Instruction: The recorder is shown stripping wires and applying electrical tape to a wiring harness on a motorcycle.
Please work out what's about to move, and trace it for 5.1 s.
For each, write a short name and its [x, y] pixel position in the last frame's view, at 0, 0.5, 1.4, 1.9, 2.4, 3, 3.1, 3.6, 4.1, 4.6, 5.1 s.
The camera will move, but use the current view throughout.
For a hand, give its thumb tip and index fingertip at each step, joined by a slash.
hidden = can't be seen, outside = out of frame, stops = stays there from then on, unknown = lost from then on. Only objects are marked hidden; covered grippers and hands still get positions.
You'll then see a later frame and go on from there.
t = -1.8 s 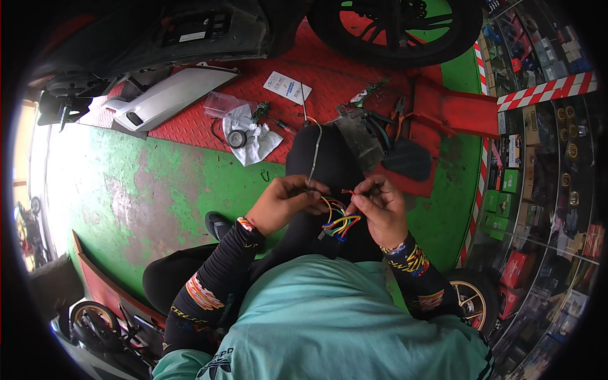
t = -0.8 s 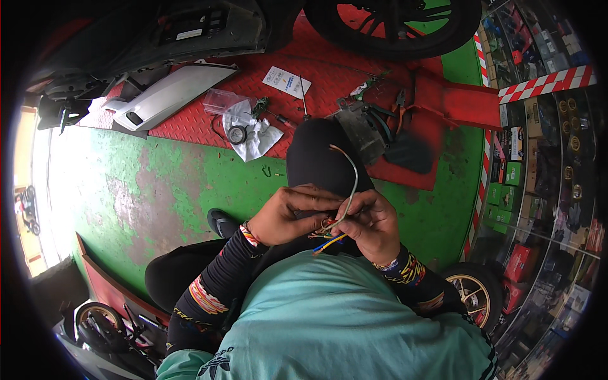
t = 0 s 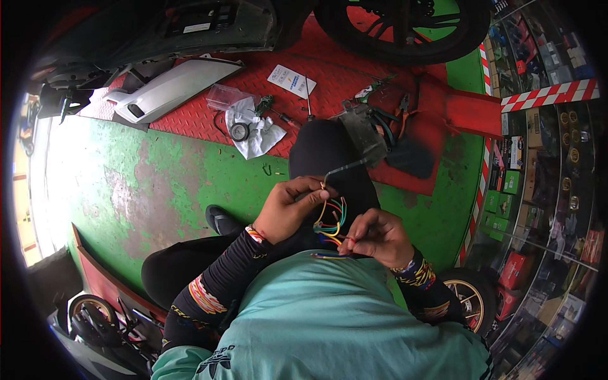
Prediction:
multicolored wiring harness with blue connector: [330, 224] [318, 218] [322, 207] [321, 208] [318, 213] [314, 212] [313, 213] [308, 208] [304, 212] [305, 214] [313, 215]
piece of black electrical tape: hidden hidden [367, 204] [372, 197] [369, 191] [371, 190] [370, 190] [372, 192] [374, 199] [384, 182] [361, 192]
left hand: [327, 195]/[330, 198] [320, 189]/[327, 191] [307, 177]/[314, 174] [308, 178]/[320, 183] [308, 177]/[314, 184] [307, 179]/[310, 184] [305, 179]/[308, 185] [293, 169]/[299, 175] [288, 171]/[298, 177] [291, 175]/[299, 183] [321, 190]/[326, 189]
right hand: [356, 246]/[361, 234] [313, 256]/[322, 241] [342, 222]/[363, 189] [344, 214]/[370, 181] [352, 208]/[369, 176] [354, 206]/[370, 175] [353, 207]/[369, 177] [352, 207]/[371, 176] [350, 216]/[370, 186] [365, 192]/[383, 173] [343, 198]/[360, 192]

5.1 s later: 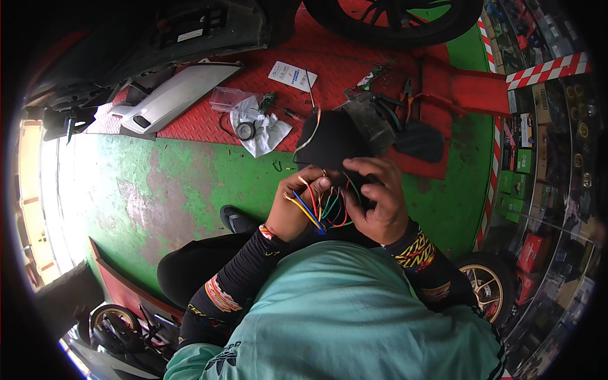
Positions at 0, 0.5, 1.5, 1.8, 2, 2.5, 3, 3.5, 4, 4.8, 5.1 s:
multicolored wiring harness with blue connector: [321, 207] [316, 200] [321, 183] [332, 184] [332, 182] [316, 193] [323, 195] [335, 197] [337, 204] [334, 206] [333, 212]
piece of black electrical tape: [368, 180] [362, 171] [372, 180] [370, 183] [371, 183] [355, 181] [347, 177] [341, 174] [346, 186] hidden hidden
left hand: [327, 182]/[333, 180] [320, 170]/[325, 172] [301, 174]/[265, 143] [314, 190]/[325, 178] [319, 185]/[327, 176] [317, 178]/[324, 169] [320, 176]/[323, 166] [331, 183]/[329, 180] [336, 192]/[337, 184] [333, 195]/[334, 196] [330, 200]/[334, 200]
right hand: [351, 188]/[364, 180] [341, 203]/[357, 160] [339, 206]/[363, 168] [336, 209]/[362, 171] [337, 208]/[363, 170] [327, 212]/[348, 168] [335, 206]/[335, 180] [357, 170]/[348, 166] [349, 194]/[351, 154] [343, 196]/[335, 185] [343, 204]/[343, 195]

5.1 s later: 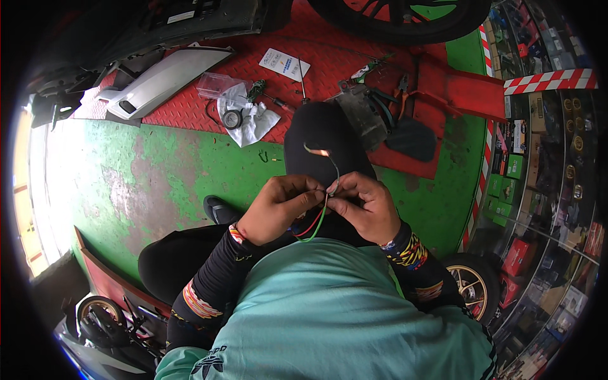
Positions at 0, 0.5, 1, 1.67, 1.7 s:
multicolored wiring harness with blue connector: [320, 209] [328, 208] [326, 207] [339, 212] [339, 213]
right hand: [332, 201]/[332, 191] [336, 198]/[341, 193] [335, 199]/[334, 184] [340, 186]/[340, 174] [339, 187]/[339, 175]

